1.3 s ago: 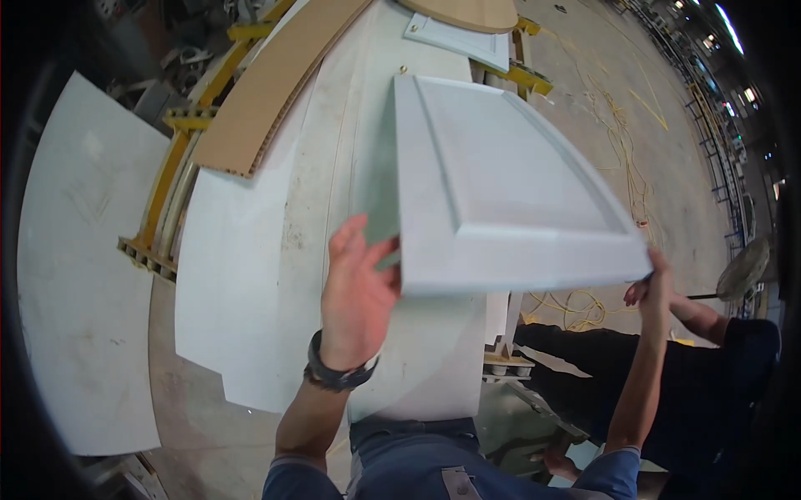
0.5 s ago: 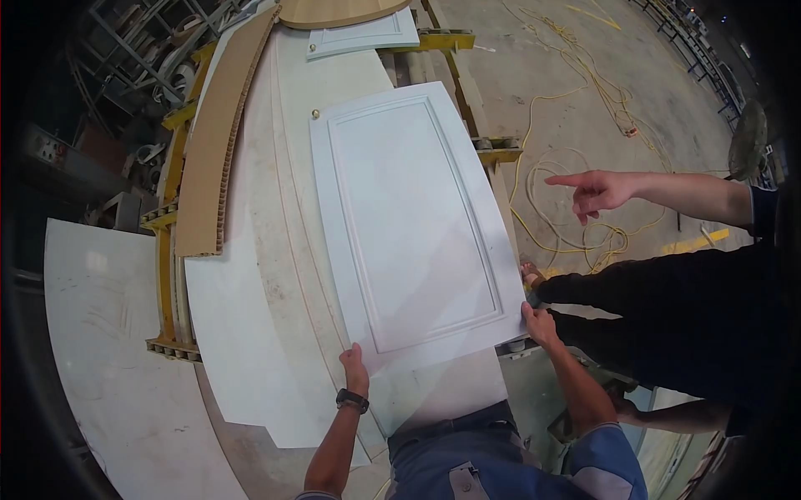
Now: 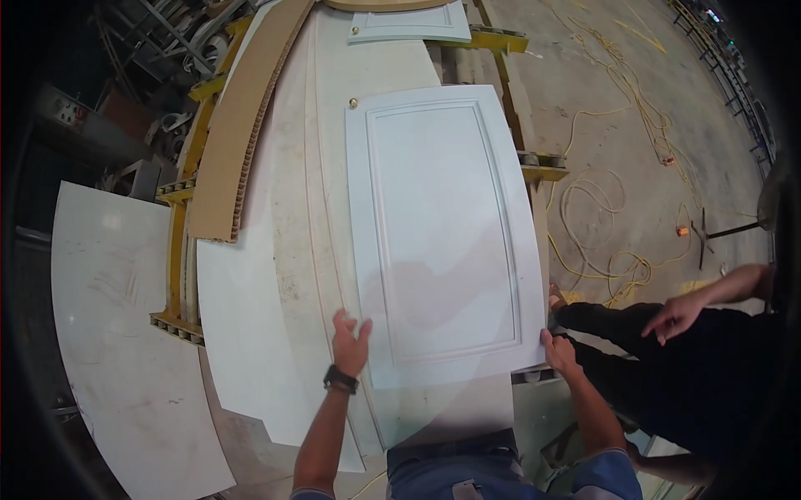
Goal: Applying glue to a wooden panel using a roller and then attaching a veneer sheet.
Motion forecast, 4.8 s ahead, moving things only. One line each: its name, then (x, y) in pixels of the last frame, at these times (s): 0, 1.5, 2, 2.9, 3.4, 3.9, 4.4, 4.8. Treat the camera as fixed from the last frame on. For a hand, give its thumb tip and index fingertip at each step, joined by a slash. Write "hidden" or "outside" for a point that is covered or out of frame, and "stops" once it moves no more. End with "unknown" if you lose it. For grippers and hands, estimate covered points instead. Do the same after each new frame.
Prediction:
white cabinet door with brass knob: (443, 229) (446, 263) outside outside hidden hidden outside outside
left hand: (369, 323)/(343, 311) (140, 416)/(151, 343) unknown
right hand: (544, 332)/(550, 347) (692, 374)/(684, 326) unknown

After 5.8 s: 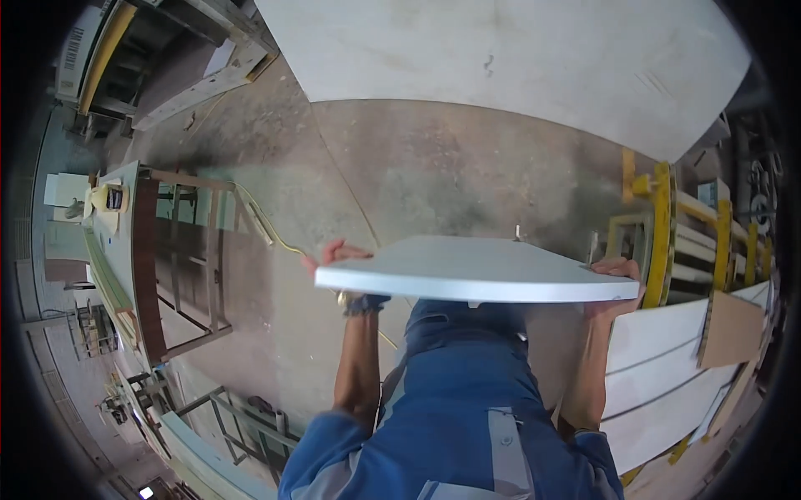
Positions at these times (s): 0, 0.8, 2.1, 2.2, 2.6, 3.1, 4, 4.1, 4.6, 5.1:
white cabinet door with brass knob: (469, 265) (493, 78) (486, 46) stops
left hand: (302, 262)/(340, 237) (373, 61)/(403, 57) (399, 22)/(398, 29) (404, 41)/(403, 47) (424, 102)/(420, 103) (599, 158)/(594, 160) (562, 486)/(561, 483) (553, 490)/(553, 488) (562, 489)/(563, 485) outside
right hand: (633, 271)/(613, 273) (588, 73)/(576, 76) (576, 48)/(561, 50) (567, 88)/(558, 89) (475, 242)/(464, 251) (434, 315)/(431, 315) (442, 493)/(440, 490) outside/(442, 498) outside outside

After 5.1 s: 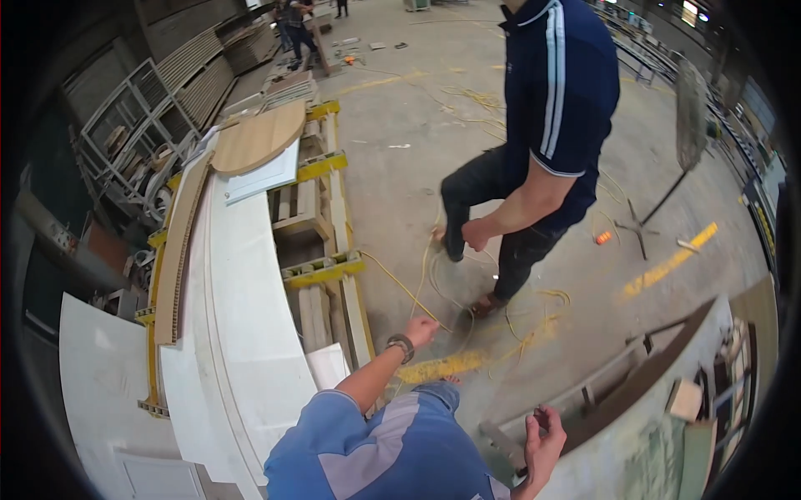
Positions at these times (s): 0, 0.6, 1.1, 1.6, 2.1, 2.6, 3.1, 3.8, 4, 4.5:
rounded wooden panel: (259, 137) (259, 137) (259, 137) (259, 137) (261, 154) (266, 136) (280, 129) (361, 167) (415, 215) (659, 224)
left hand: (435, 324)/(433, 327) (366, 227)/(373, 230) (302, 206)/(311, 209) (262, 183)/(269, 190) (253, 189)/(258, 191) (251, 165)/(265, 169) (288, 145)/(298, 151) (479, 198)/(462, 214) (544, 210)/(531, 230) (638, 201)/(635, 222)
right hand: (533, 419)/(543, 408) (510, 249)/(514, 241) (399, 118)/(395, 114) (326, 97)/(328, 98) (274, 123)/(277, 126) (264, 105)/(268, 114) (258, 95)/(260, 109) (265, 124)/(253, 152) (255, 196)/(255, 226) (567, 287)/(556, 311)

